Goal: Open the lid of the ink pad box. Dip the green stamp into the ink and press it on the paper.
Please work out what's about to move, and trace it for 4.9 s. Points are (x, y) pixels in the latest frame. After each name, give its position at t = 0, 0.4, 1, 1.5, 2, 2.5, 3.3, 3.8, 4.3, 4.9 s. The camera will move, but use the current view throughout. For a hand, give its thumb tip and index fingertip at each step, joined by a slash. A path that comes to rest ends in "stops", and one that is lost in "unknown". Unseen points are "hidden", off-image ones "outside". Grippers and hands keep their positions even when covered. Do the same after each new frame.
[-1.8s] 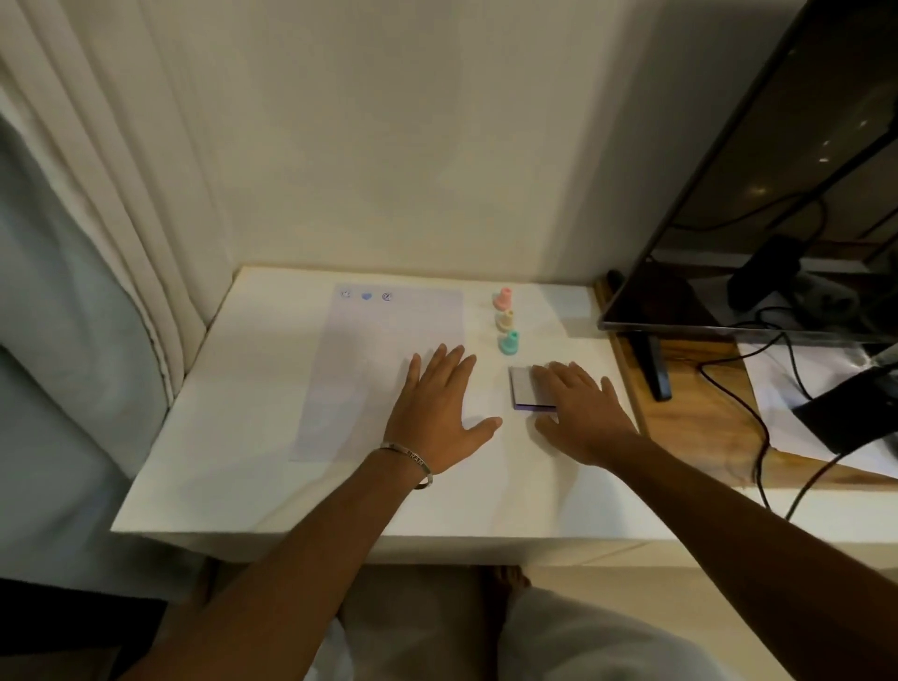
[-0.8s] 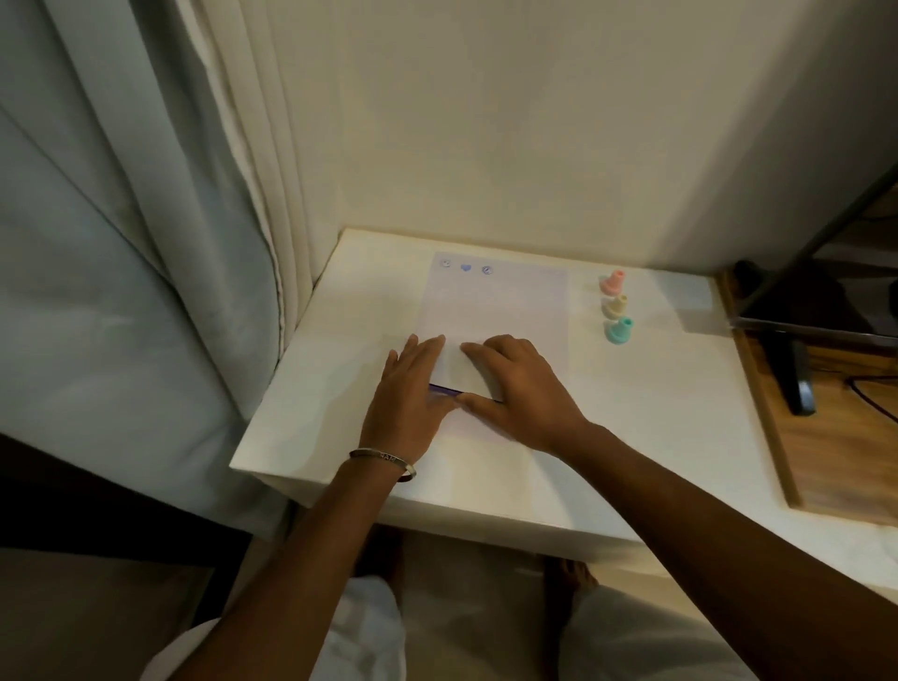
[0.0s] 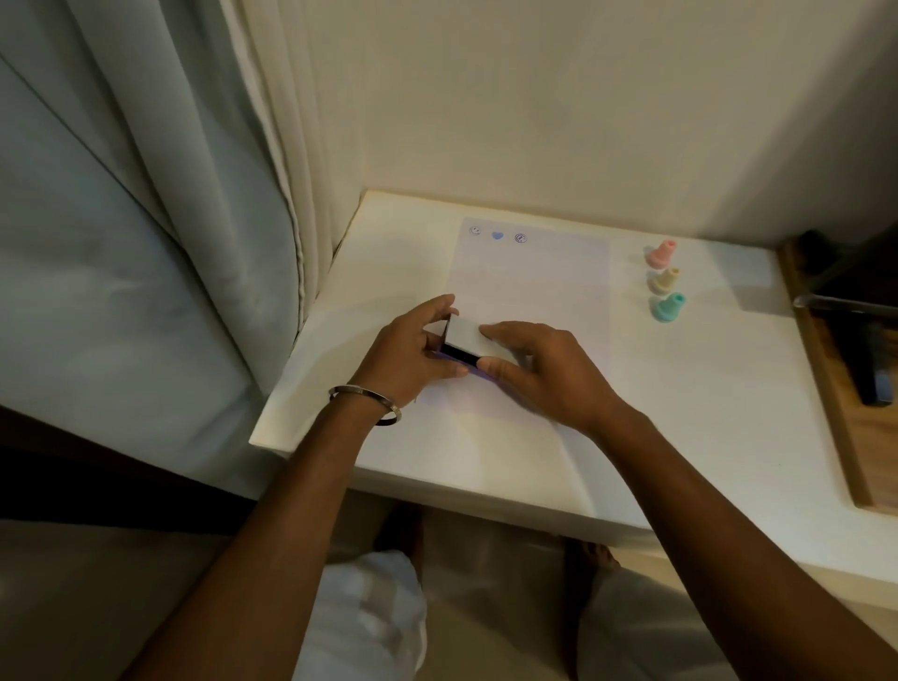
purple ink pad box: (473, 343) (478, 353) (437, 311) (380, 307) (380, 300) (378, 303) stops
green stamp: (668, 306) (668, 306) (668, 306) (668, 306) (668, 306) (668, 306) (668, 306) (668, 306) (667, 301) (522, 284)
left hand: (463, 372)/(450, 299) (468, 382)/(464, 310) (431, 351)/(409, 285) (387, 344)/(350, 293) (393, 345)/(343, 289) (393, 344)/(328, 274) (416, 323)/(336, 281) (563, 308)/(552, 294) (602, 327)/(596, 316) (516, 286)/(506, 269)
right hand: (482, 360)/(485, 325) (495, 319)/(473, 322) (435, 257)/(453, 279) (367, 257)/(385, 270) (395, 244)/(389, 258) (387, 262)/(389, 248) (510, 277)/(494, 271) (676, 308)/(695, 294) (658, 299)/(672, 297) (521, 280)/(522, 288)

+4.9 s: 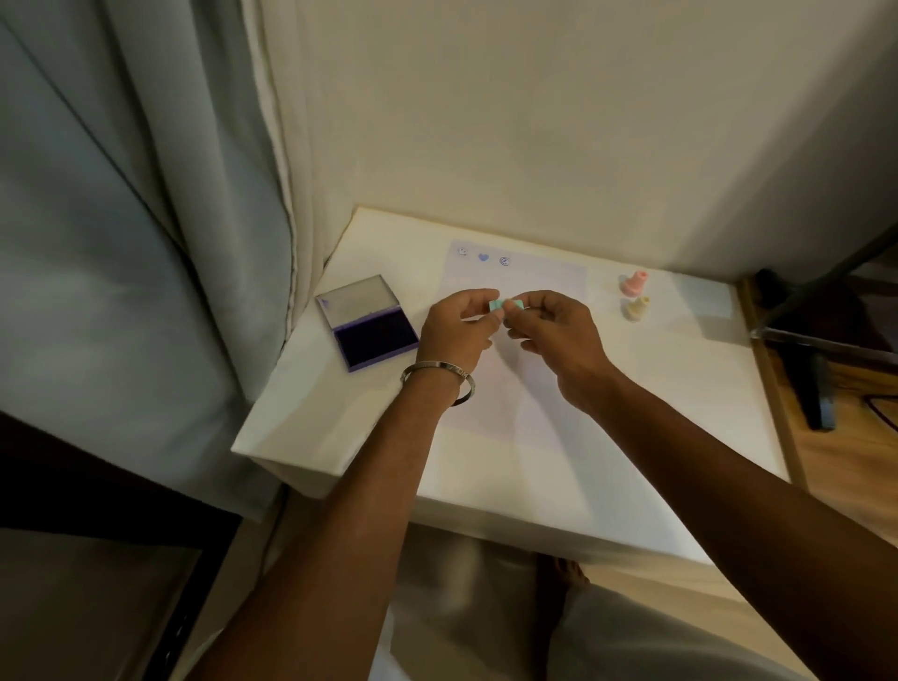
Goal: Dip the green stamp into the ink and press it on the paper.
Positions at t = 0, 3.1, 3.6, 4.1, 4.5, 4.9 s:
green stamp: (507, 305) (375, 318) (535, 265) (528, 258) (523, 257) (520, 253)
left hand: (501, 307)/(492, 290) (291, 278)/(305, 299) (343, 256)/(355, 273) (555, 387)/(537, 374) (573, 391)/(553, 377) (573, 395)/(552, 377)
right hand: (506, 301)/(507, 309) (372, 315)/(375, 301) (531, 264)/(539, 253) (526, 261)/(531, 250) (525, 257)/(529, 249) (525, 253)/(524, 246)

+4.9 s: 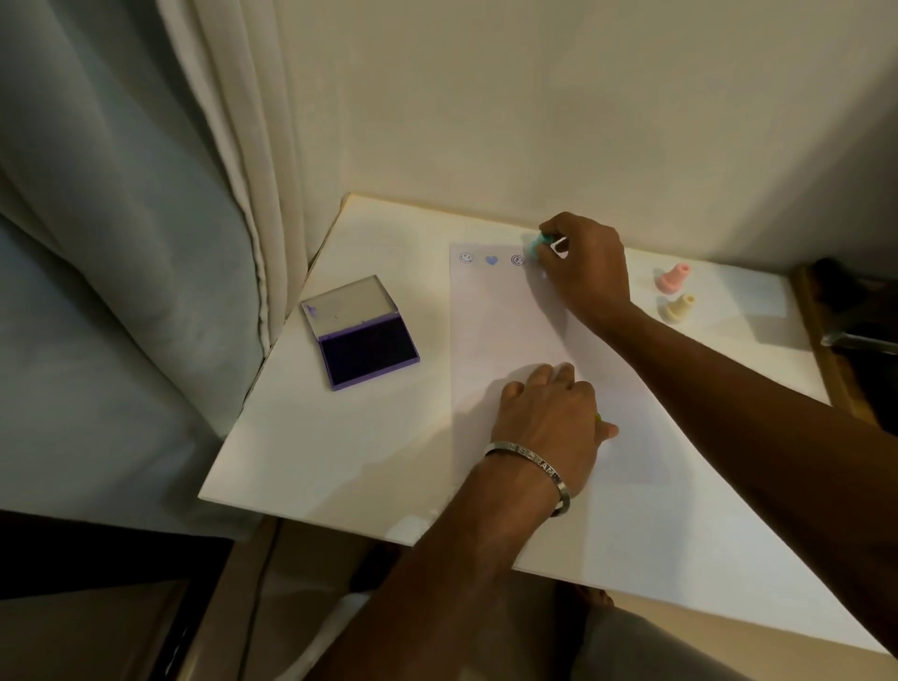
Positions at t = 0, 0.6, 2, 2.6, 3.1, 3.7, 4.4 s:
green stamp: (539, 246) (540, 250) (575, 333) (563, 349) (572, 347) (609, 344) (714, 351)
left hand: (609, 421)/(581, 396) (612, 416)/(583, 392) (556, 332)/(561, 323) (545, 325)/(544, 355) (555, 326)/(553, 342) (557, 328)/(557, 337) (534, 316)/(542, 330)
right hand: (545, 246)/(544, 237) (540, 252)/(546, 243) (573, 333)/(579, 315) (567, 356)/(566, 332) (565, 357)/(571, 332) (594, 347)/(603, 324) (709, 357)/(707, 328)

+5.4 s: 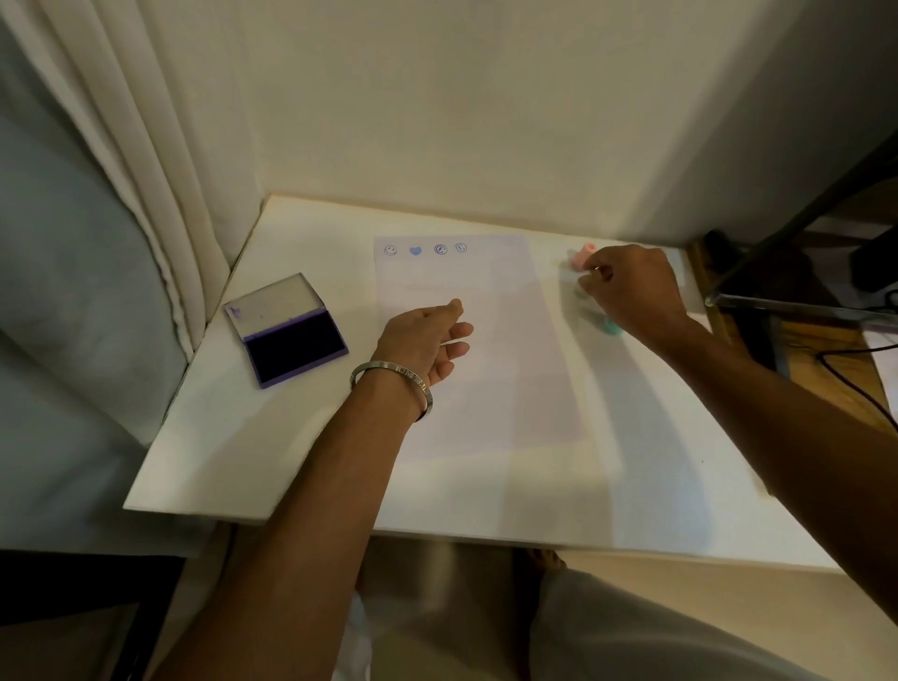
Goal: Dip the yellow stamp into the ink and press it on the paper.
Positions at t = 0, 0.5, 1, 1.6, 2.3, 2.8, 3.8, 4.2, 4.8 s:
yellow stamp: (589, 282) (476, 299) (418, 285) (288, 329) (259, 336) (319, 303) (499, 232) (490, 218) (492, 217)
left hand: (457, 299)/(463, 310) (464, 302)/(467, 294) (410, 284)/(427, 291) (187, 268)/(219, 282) unknown
right hand: (587, 277)/(583, 265) (490, 283)/(489, 274) (435, 274)/(438, 268) (311, 320)/(303, 309) (283, 332)/(275, 322) (343, 291)/(342, 271) (505, 234)/(497, 235) (502, 226)/(500, 234) (496, 221)/(505, 227)

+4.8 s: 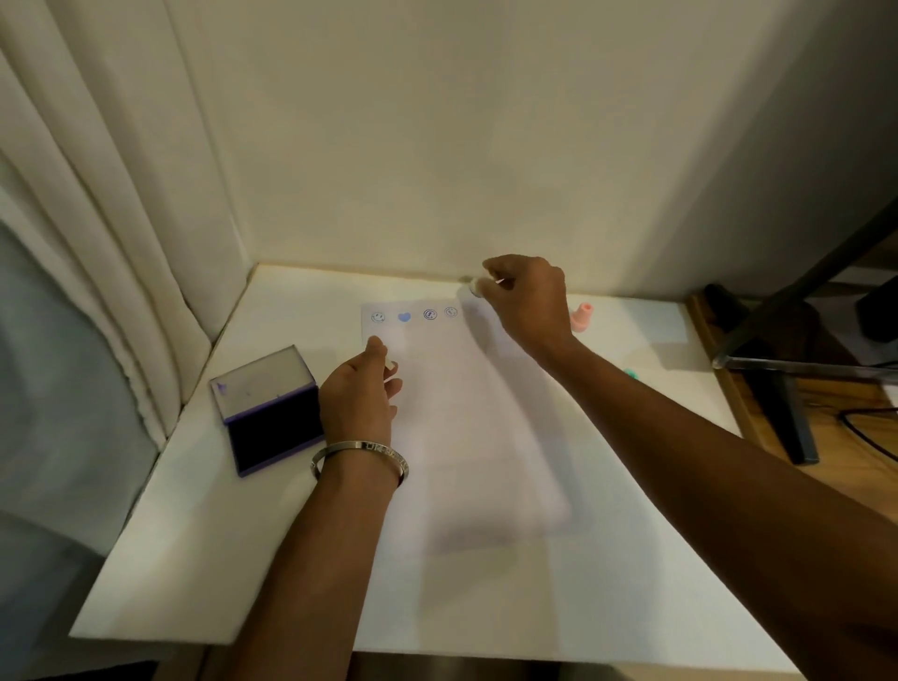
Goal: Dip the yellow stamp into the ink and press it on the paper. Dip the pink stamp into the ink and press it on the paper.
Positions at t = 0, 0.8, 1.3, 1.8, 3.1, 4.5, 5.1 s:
yellow stamp: (481, 286) (482, 388) (478, 384) (478, 389) hidden hidden (545, 356)
pink stamp: (579, 317) (579, 317) (579, 317) (579, 317) hidden (442, 337) (308, 358)
left hand: (374, 337)/(389, 349) (460, 364)/(463, 369) (461, 367)/(471, 378) (462, 374)/(474, 381) (448, 362)/(452, 372) (389, 352)/(403, 356) (295, 354)/(306, 355)
right hand: (486, 285)/(497, 290) (484, 382)/(488, 365) (484, 385)/(484, 362) (484, 386)/(482, 367) (553, 329)/(565, 316) (440, 332)/(441, 322) (301, 349)/(307, 343)

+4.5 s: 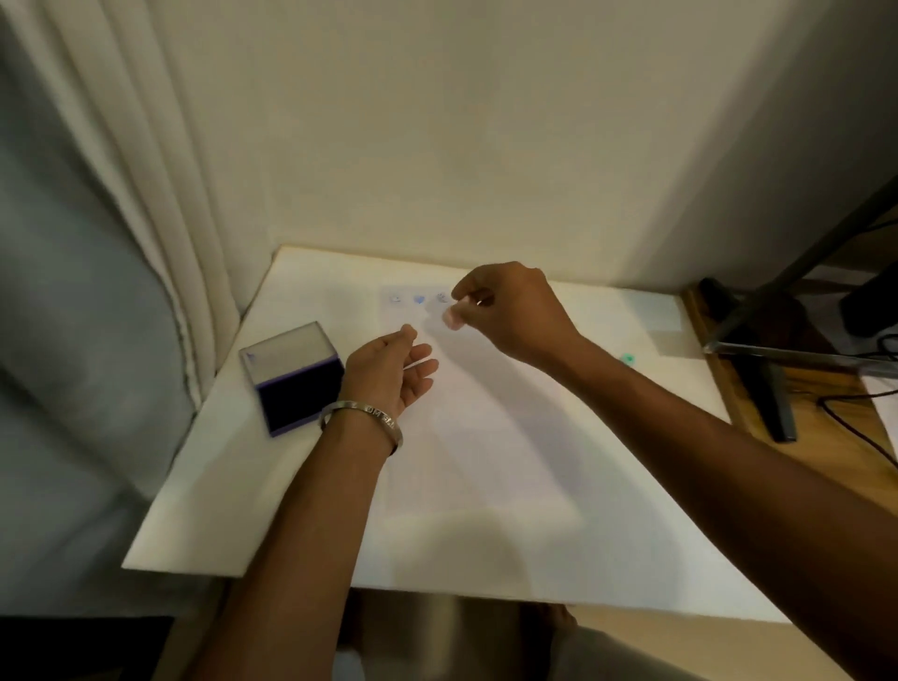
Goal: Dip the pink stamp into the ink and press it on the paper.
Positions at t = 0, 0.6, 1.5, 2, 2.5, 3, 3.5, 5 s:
pink stamp: (457, 315) (321, 331) (332, 333) (338, 334) (453, 293) (505, 269) (502, 292) (498, 372)
left hand: (409, 327)/(420, 332) (324, 325)/(333, 326) (214, 307)/(246, 324) (299, 322)/(307, 333) (363, 321)/(367, 328) (398, 320)/(402, 325) (408, 321)/(414, 330) (486, 373)/(487, 361)
right hand: (456, 310)/(457, 301) (332, 320)/(336, 314) (287, 383)/(282, 379) (340, 330)/(345, 321) (454, 289)/(456, 283) (510, 267)/(507, 262) (502, 291)/(501, 280) (500, 376)/(497, 359)

